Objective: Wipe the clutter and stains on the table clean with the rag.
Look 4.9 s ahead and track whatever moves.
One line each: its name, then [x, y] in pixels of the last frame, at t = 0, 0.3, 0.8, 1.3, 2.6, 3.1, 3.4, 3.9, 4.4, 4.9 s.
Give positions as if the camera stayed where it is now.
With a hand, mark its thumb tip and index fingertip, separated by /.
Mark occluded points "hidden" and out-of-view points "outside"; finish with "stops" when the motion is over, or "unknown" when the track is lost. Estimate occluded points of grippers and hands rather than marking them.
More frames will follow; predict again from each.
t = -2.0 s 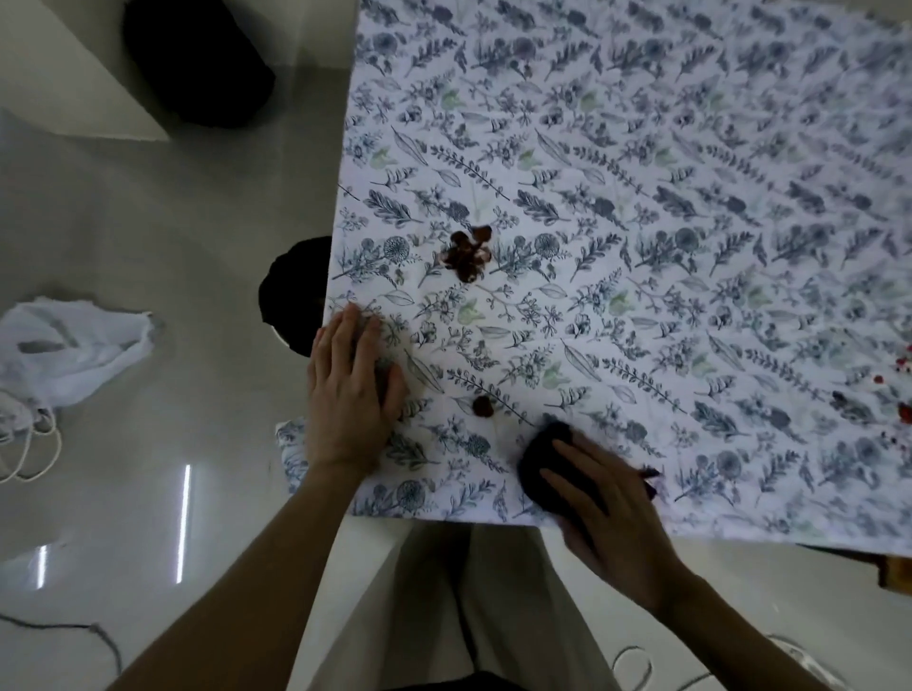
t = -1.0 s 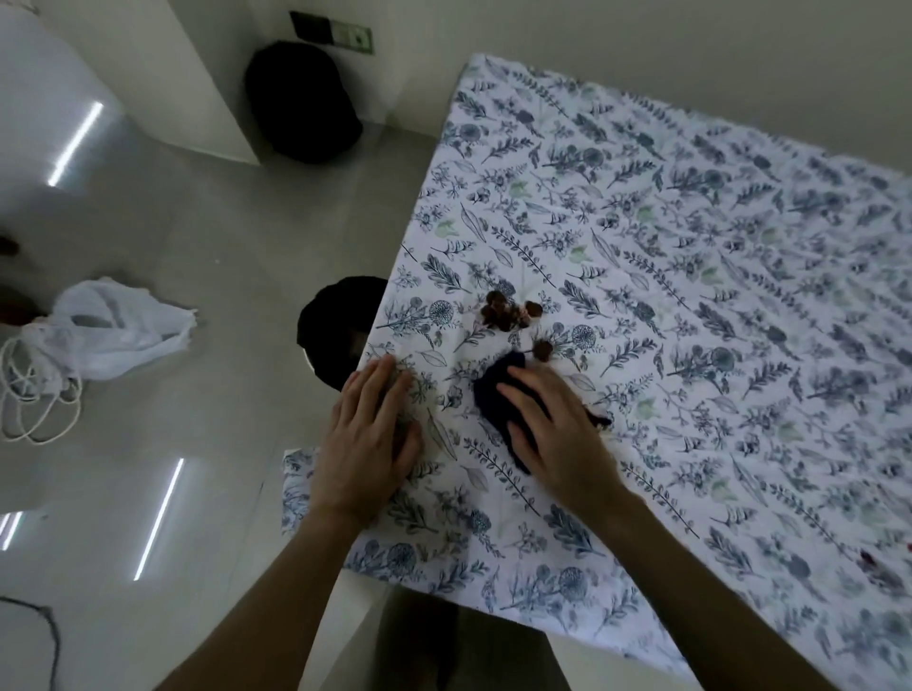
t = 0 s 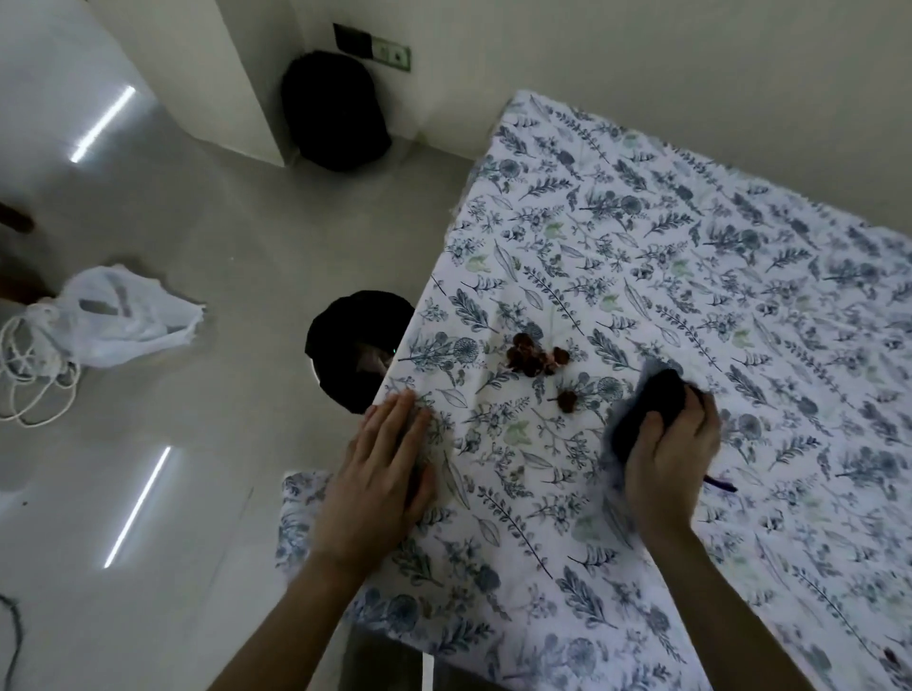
dark rag: [650, 413] [542, 347] [451, 309] [584, 424] outside outside outside outside outside outside
pile of brown scraps: [534, 356] [504, 343] [392, 330] hidden hidden hidden hidden hidden hidden hidden
left hand: [431, 463]/[418, 408] [428, 464]/[418, 406] [427, 461]/[418, 408] [426, 461]/[417, 407] [823, 589]/[806, 536] [836, 594]/[801, 530] [831, 591]/[801, 527] [827, 589]/[796, 527] [825, 586]/[806, 530] [822, 584]/[805, 526]
right hand: [651, 407]/[678, 388] [541, 344]/[565, 324] [457, 304]/[469, 272] [573, 424]/[603, 401] outside outside outside outside outside outside

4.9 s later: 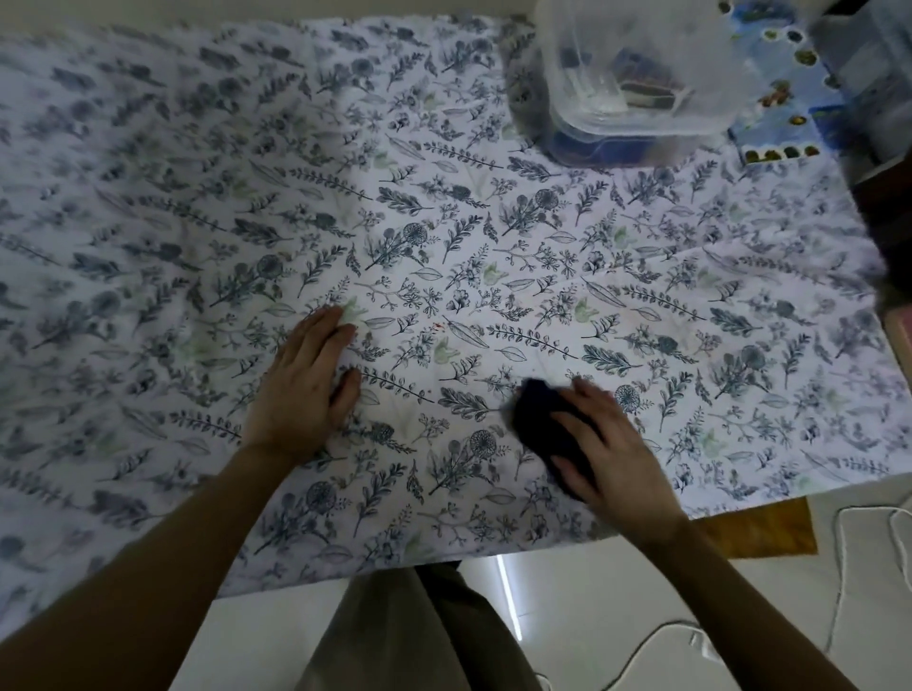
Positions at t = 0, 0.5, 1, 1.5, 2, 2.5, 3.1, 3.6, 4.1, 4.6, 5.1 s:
dark rag: [553, 430] [602, 322] [466, 408] [669, 376] [422, 306] [561, 402] [421, 309] [630, 406] [461, 317] [570, 375] [396, 272]
right hand: [553, 449]/[557, 408] [584, 327]/[612, 314] [461, 433]/[477, 396] [662, 375]/[691, 359] [418, 328]/[433, 303] [560, 415]/[566, 372] [409, 348]/[427, 310] [624, 419]/[643, 380] [450, 347]/[464, 316] [565, 394]/[583, 357] [385, 303]/[400, 270]

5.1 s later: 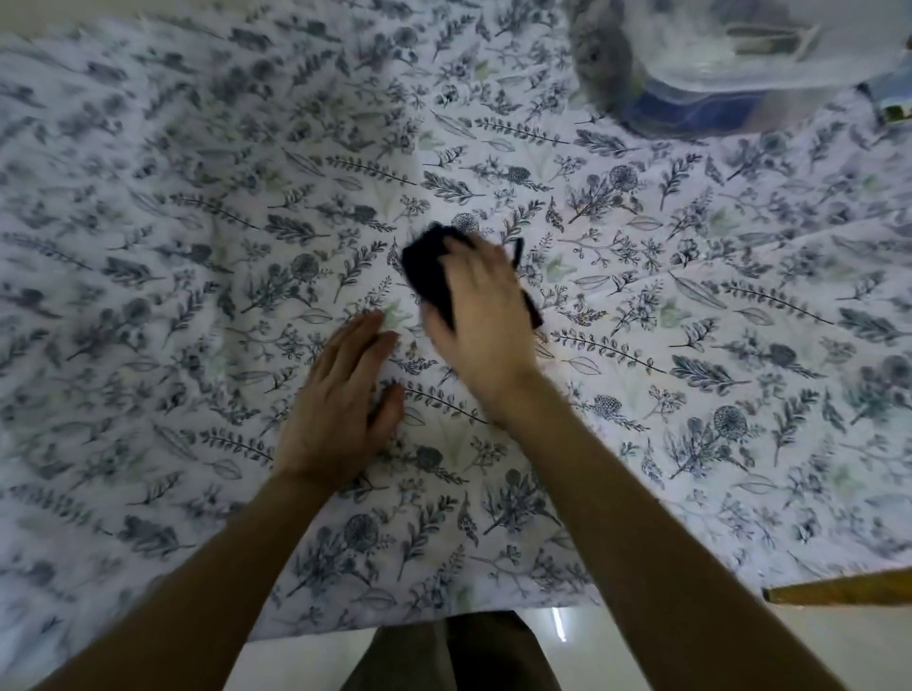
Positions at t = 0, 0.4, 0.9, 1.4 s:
dark rag: [445, 271] [651, 425] [649, 310] [779, 446]
left hand: [399, 383]/[388, 333] [401, 388]/[386, 336] [421, 372]/[416, 336] [528, 344]/[526, 312]
right hand: [432, 307]/[449, 268] [655, 462]/[672, 414] [644, 331]/[671, 288] [782, 465]/[816, 413]

